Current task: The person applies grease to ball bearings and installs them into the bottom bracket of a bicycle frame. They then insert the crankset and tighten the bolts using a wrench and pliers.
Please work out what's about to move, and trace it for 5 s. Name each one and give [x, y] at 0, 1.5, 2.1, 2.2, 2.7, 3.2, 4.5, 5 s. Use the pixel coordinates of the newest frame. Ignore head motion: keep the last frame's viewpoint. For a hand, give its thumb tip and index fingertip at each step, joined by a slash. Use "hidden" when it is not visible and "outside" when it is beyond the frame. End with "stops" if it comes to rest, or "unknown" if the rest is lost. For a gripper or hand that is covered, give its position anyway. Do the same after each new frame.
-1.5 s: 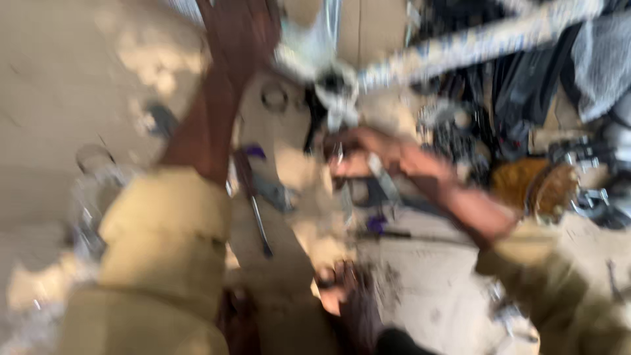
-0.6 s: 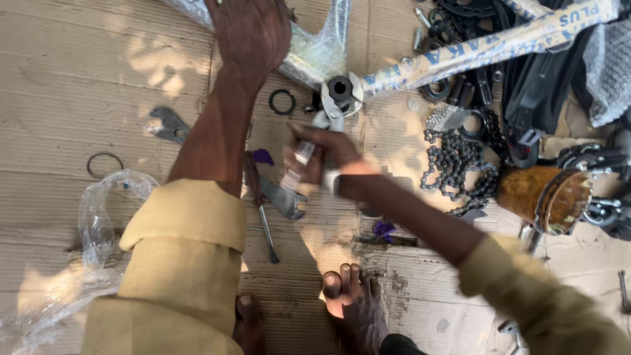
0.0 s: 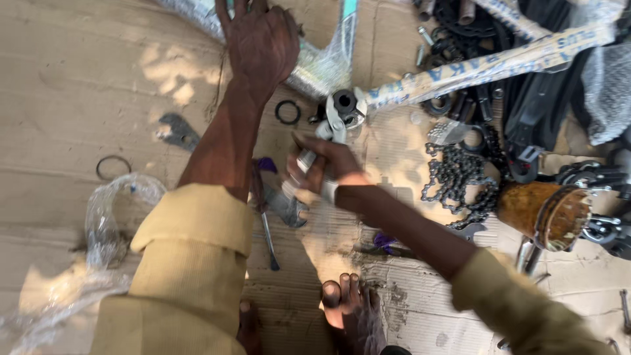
silver slip-joint pliers: [323, 153] [368, 149] [307, 193] [307, 193] [307, 193] [307, 193] [322, 209] [357, 217]
left hand: [280, 15]/[271, 25] [279, 19]/[272, 26] [281, 19]/[271, 26] [282, 19]/[271, 27] [279, 16]/[271, 24] [287, 18]/[272, 16] [358, 92]/[325, 91] [350, 80]/[323, 91]
right hand: [305, 138]/[300, 142] [352, 141]/[332, 147] [331, 178]/[324, 172] [340, 141]/[341, 137] [330, 111]/[341, 97] [331, 113]/[339, 96] [315, 228]/[320, 203] [351, 240]/[355, 228]

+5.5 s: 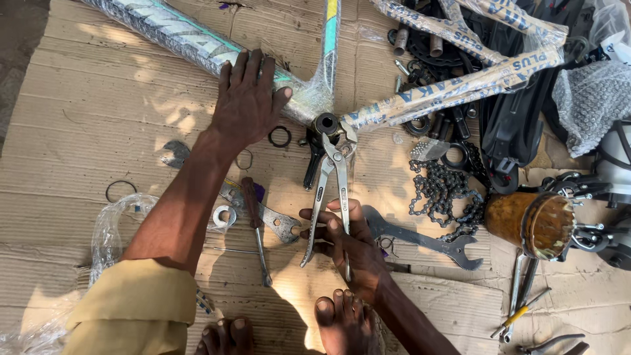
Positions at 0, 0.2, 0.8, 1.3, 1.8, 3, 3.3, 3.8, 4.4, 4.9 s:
silver slip-joint pliers: [333, 187] [328, 184] [319, 177] [292, 176] [304, 176] [306, 177] [356, 175] [319, 177] [323, 176] [301, 180]
left hand: [289, 87]/[270, 59] [294, 88]/[276, 58] [301, 106]/[268, 76] [301, 104]/[270, 75] [305, 106]/[274, 75] [300, 105]/[268, 70] [302, 106]/[272, 66] [301, 104]/[273, 66] [302, 106]/[272, 65] [298, 101]/[269, 64]
right hand: [334, 220]/[327, 207] [330, 214]/[323, 200] [315, 190]/[295, 198] [290, 176]/[272, 189] [300, 173]/[286, 193] [293, 188]/[286, 195] [332, 172]/[328, 194] [309, 184]/[297, 186] [308, 184]/[302, 190] [288, 175]/[280, 184]

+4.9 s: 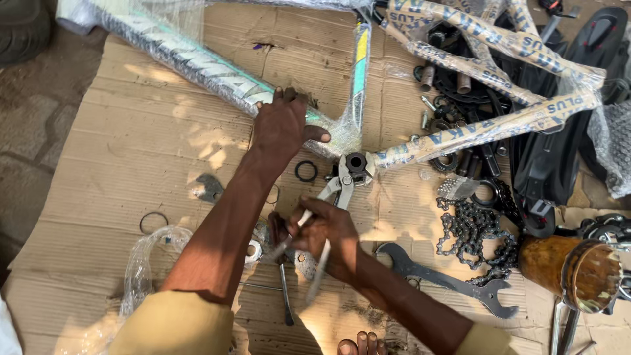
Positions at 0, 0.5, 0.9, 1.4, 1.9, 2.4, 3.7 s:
silver slip-joint pliers: [327, 212] [333, 212] [393, 211] [367, 213] [333, 211] [327, 212] [328, 208]
right hand: [314, 205]/[306, 213] [312, 203]/[308, 213] [369, 215]/[370, 236] [344, 205]/[341, 228] [313, 198]/[312, 209] [309, 200]/[304, 213] [311, 202]/[304, 206]

